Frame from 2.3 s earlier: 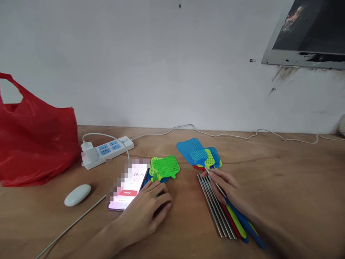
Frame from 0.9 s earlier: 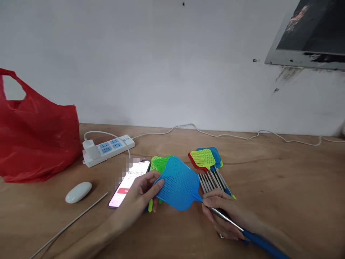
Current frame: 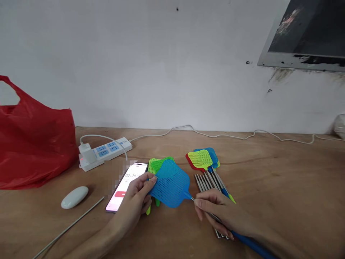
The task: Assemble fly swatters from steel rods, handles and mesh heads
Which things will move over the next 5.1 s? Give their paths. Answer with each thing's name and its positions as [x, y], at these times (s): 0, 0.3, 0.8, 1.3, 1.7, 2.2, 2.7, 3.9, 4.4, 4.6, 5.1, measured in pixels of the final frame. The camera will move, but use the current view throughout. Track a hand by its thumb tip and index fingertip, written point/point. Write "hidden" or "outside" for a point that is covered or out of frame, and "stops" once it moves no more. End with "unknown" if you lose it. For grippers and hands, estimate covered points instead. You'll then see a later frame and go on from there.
blue mesh swatter head: [170, 183] [166, 176] [174, 197] [180, 183] [168, 170] [158, 169] [159, 169] [167, 166] stops
telescopic steel rod: [215, 217] [222, 203] [221, 202] [222, 198] [221, 196] [220, 197] [220, 197] [217, 200] [217, 200] [219, 199] [207, 184]
blue handle grip: [253, 245] [254, 236] [251, 235] [251, 232] [249, 231] [249, 232] [249, 233] [247, 232] [246, 232] [246, 232] [182, 207]
left hand: [161, 175]/[154, 185] [155, 170]/[150, 177] [165, 182]/[160, 193] [170, 196]/[174, 191] [163, 185]/[164, 174] [156, 181]/[158, 167] [151, 173]/[154, 168] [171, 189]/[176, 176] [173, 192]/[176, 181] [173, 191]/[175, 180] [169, 190]/[169, 197]
right hand: [193, 201]/[201, 220] [202, 181]/[206, 199] [202, 183]/[192, 195] [204, 179]/[190, 186] [204, 179]/[193, 185] [204, 180]/[195, 189] [202, 181]/[195, 192] [200, 182]/[194, 194] [200, 184]/[193, 197] [201, 181]/[198, 201] [209, 170]/[203, 185]

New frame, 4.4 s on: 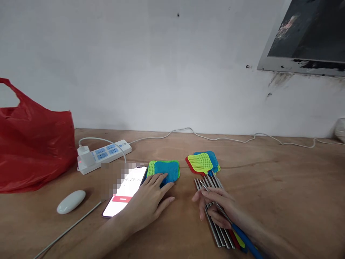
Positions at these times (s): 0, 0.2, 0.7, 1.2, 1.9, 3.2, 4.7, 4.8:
telescopic steel rod: [218, 206] [220, 206] [207, 189] [203, 191] [207, 195] [215, 194] [191, 197] [190, 198]
blue handle grip: [248, 242] [247, 241] [180, 215] [173, 208] [176, 214] [158, 189] [165, 187] [165, 187]
left hand: [172, 197]/[175, 185] [172, 197]/[174, 185] [168, 195]/[168, 203] [175, 208]/[169, 215] [178, 209]/[166, 226] [161, 181]/[158, 173] [172, 208]/[176, 204] [171, 206]/[174, 206]
right hand: [199, 189]/[193, 202] [201, 186]/[197, 207] [209, 175]/[203, 190] [205, 184]/[197, 191] [216, 184]/[209, 191] [221, 173]/[219, 186] [208, 184]/[199, 194] [206, 186]/[196, 192]

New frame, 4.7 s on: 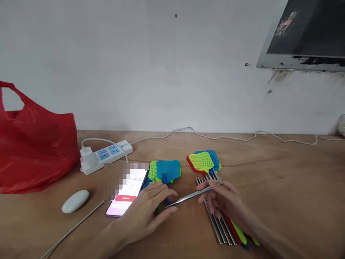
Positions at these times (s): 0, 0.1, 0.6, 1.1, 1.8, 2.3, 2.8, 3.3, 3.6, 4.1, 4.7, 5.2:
telescopic steel rod: [193, 195] [192, 196] [188, 200] [188, 208] [183, 215] [183, 213] [184, 217] [185, 215] [184, 216] [180, 217] [186, 220] [183, 216]
left hand: [174, 206]/[178, 202] [173, 205]/[176, 204] [175, 203]/[170, 211] [172, 210]/[163, 230] [166, 214]/[161, 227] [161, 219]/[157, 236] [174, 216]/[173, 228] [175, 217]/[171, 232] [175, 218]/[169, 229] [178, 217]/[173, 231] [181, 220]/[175, 236] [171, 216]/[170, 226]
right hand: [209, 182]/[200, 192] [207, 184]/[197, 190] [199, 199]/[202, 211] [207, 201]/[210, 215] [202, 213]/[203, 217] [211, 207]/[207, 218] [200, 221]/[197, 228] [195, 212]/[202, 223] [196, 217]/[196, 220] [206, 215]/[205, 229] [201, 220]/[203, 231] [206, 215]/[206, 220]

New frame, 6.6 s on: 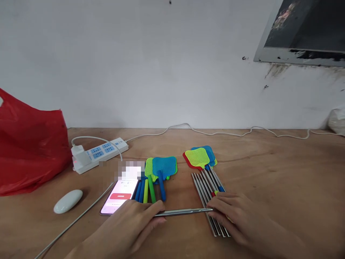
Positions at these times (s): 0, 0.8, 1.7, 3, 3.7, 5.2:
telescopic steel rod: [183, 212] [182, 217] [192, 199] [195, 199] [202, 209] [201, 208]
left hand: [165, 216]/[160, 223] [168, 218]/[159, 232] [171, 196]/[174, 179] [166, 197]/[167, 204] stops
right hand: [212, 211]/[212, 221] [208, 217]/[202, 229] [200, 180]/[200, 189] [196, 197]/[186, 186] [199, 193]/[195, 196] [217, 178]/[216, 174]

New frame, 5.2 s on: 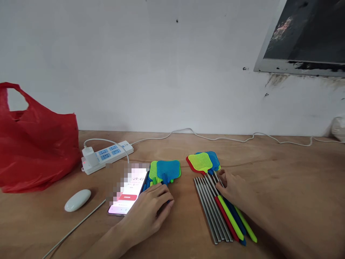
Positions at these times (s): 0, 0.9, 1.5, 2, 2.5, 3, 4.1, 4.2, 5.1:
blue mesh swatter head: [212, 159] [213, 161] [215, 163] [218, 157] [219, 145] [181, 170] [176, 193] [175, 195] [179, 199]
steel rod with blue handle: [233, 209] [235, 208] [236, 208] [237, 204] [235, 193] [239, 213] [246, 235] [245, 236] [243, 225]
left hand: [171, 201]/[173, 208] [172, 202]/[173, 210] [173, 202]/[173, 210] [173, 203]/[173, 212] [173, 203]/[173, 211] [164, 187]/[167, 171] [167, 181]/[160, 194] [169, 181]/[163, 194] [174, 187]/[169, 194]
right hand: [220, 182]/[219, 178] [223, 183]/[220, 174] [224, 183]/[222, 179] [225, 180]/[224, 176] [222, 168]/[223, 159] [207, 189]/[197, 192] [202, 210]/[201, 229] [201, 213]/[201, 230] [206, 194]/[195, 199]

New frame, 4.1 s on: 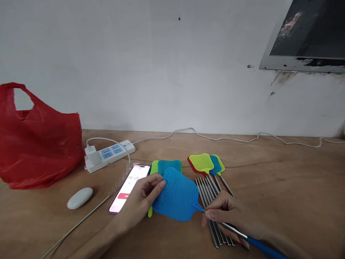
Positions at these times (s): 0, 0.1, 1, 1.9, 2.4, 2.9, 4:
blue mesh swatter head: [176, 194] [174, 197] [178, 200] [185, 168] [173, 169] [179, 171] [175, 172]
steel rod with blue handle: [249, 240] [248, 240] [246, 229] [242, 218] [243, 215] [243, 216] [240, 218]
left hand: [168, 181]/[161, 194] [170, 181]/[164, 194] [174, 188]/[170, 194] [169, 184]/[175, 176] [162, 174]/[165, 170] [171, 188]/[176, 174] [175, 199]/[173, 179]
right hand: [203, 212]/[202, 231] [202, 214]/[201, 233] [207, 196]/[196, 200] [209, 184]/[200, 183] [211, 182]/[202, 182] [210, 183]/[202, 184] [210, 179]/[208, 195]

